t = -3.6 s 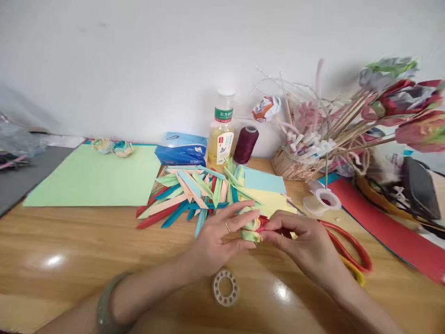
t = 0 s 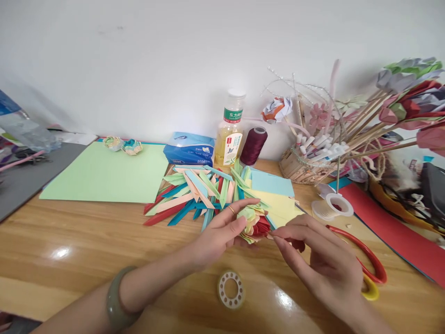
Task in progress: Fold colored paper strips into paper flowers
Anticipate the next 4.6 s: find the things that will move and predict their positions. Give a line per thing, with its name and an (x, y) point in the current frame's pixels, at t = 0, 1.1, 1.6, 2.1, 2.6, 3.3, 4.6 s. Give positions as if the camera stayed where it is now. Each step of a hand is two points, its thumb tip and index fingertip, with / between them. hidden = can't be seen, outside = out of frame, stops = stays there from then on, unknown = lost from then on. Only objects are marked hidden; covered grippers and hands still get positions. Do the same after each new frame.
left hand: (250, 217)/(260, 201) (260, 238)/(264, 215) (259, 242)/(266, 216) (258, 238)/(263, 214) (260, 239)/(264, 215) (259, 237)/(260, 211) (257, 237)/(267, 210)
right hand: (277, 238)/(271, 237) (271, 232)/(270, 237) (271, 231)/(267, 234) (273, 228)/(268, 235) (274, 228)/(269, 233) (270, 225)/(268, 237) (263, 232)/(266, 238)

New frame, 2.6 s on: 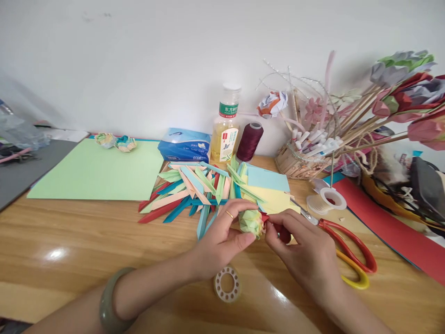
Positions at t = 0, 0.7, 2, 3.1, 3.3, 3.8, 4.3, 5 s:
left hand: (255, 233)/(259, 210) (255, 231)/(255, 206) (253, 231)/(262, 204) (238, 203)/(260, 202) (235, 201)/(261, 203) (241, 209)/(256, 201) (242, 215)/(255, 201) (241, 206)/(243, 210)
right hand: (269, 222)/(264, 227) (266, 219)/(264, 231) (259, 226)/(262, 232) (271, 234)/(257, 218) (280, 232)/(269, 208) (274, 233)/(272, 233) (271, 231)/(265, 227) (268, 240)/(255, 240)

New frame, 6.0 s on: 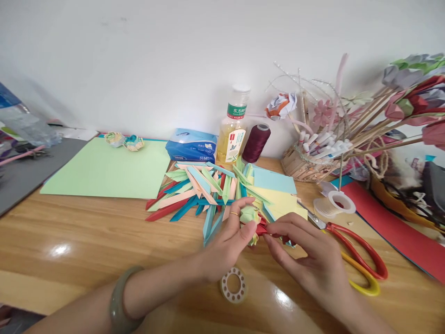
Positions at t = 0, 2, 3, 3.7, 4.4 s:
left hand: (252, 218)/(253, 202) (252, 218)/(250, 205) (253, 216)/(251, 206) (259, 218)/(256, 209) (263, 222)/(255, 210)
right hand: (269, 235)/(265, 237) (269, 225)/(264, 229) (267, 223)/(262, 230) (273, 227)/(265, 232) (273, 226)/(267, 227)

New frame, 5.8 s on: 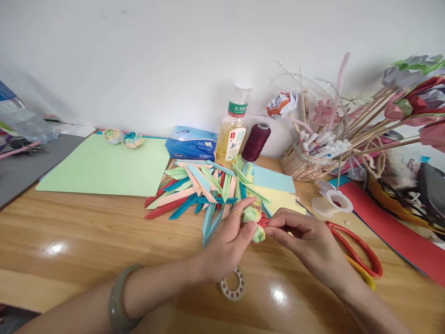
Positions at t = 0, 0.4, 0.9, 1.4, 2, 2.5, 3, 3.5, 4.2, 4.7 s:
green paper flower with red center: (254, 223) (255, 226) (257, 227) (255, 224) (256, 227) (254, 242) (254, 244) (257, 222) (257, 215) (256, 219)
left hand: (253, 220)/(254, 201) (254, 220)/(254, 203) (257, 224)/(259, 205) (253, 219)/(256, 203) (248, 206)/(261, 209) (248, 207)/(264, 242) (251, 205)/(260, 234) (252, 203)/(260, 201) (255, 222)/(265, 200) (265, 229)/(259, 203)
right hand: (261, 229)/(264, 239) (259, 230)/(265, 239) (259, 232)/(264, 238) (263, 228)/(262, 237) (289, 216)/(280, 222) (279, 244)/(267, 233) (276, 239)/(268, 232) (281, 232)/(275, 230) (269, 222)/(268, 226) (279, 228)/(273, 227)

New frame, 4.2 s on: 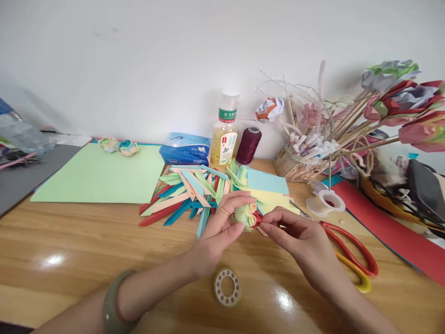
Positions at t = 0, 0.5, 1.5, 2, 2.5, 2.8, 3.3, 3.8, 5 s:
green paper flower with red center: (248, 217) (247, 221) (243, 224) (243, 224) (243, 225) (243, 224) (244, 227) (243, 224) (244, 231)
left hand: (245, 224)/(255, 201) (255, 231)/(250, 205) (256, 245)/(250, 212) (254, 245)/(248, 212) (256, 245)/(247, 211) (255, 244)/(246, 209) (249, 252)/(247, 211) (245, 247)/(249, 209) (246, 254)/(251, 214)
right hand: (259, 223)/(259, 227) (270, 229)/(263, 228) (263, 231)/(255, 231) (262, 228)/(255, 231) (261, 229)/(254, 227) (258, 232)/(252, 222) (258, 235)/(252, 233) (258, 238)/(249, 241) (254, 235)/(256, 245)

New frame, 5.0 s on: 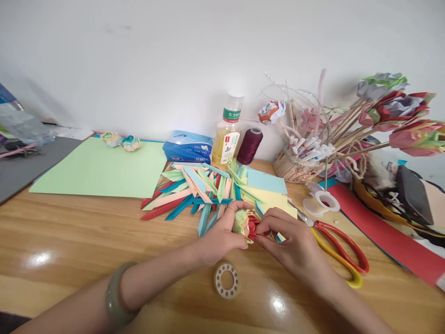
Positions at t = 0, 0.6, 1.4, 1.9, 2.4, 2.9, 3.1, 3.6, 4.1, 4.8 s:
green paper flower with red center: (245, 225) (246, 227) (245, 226) (251, 223) (249, 213) stops
left hand: (247, 247)/(252, 210) (239, 248)/(247, 212) (238, 250)/(249, 210) (242, 233)/(261, 211) (249, 218)/(250, 198) (256, 225)/(254, 199) (257, 227)/(254, 200) (257, 225)/(252, 200) (257, 228)/(253, 204) (256, 228)/(251, 204)
right hand: (255, 229)/(257, 239) (260, 234)/(255, 236) (257, 238)/(250, 231) (266, 237)/(260, 222) (266, 228)/(261, 226) (263, 224)/(260, 225) (265, 223)/(261, 227) (265, 223)/(259, 225) (266, 225)/(260, 228) (263, 223)/(258, 229)

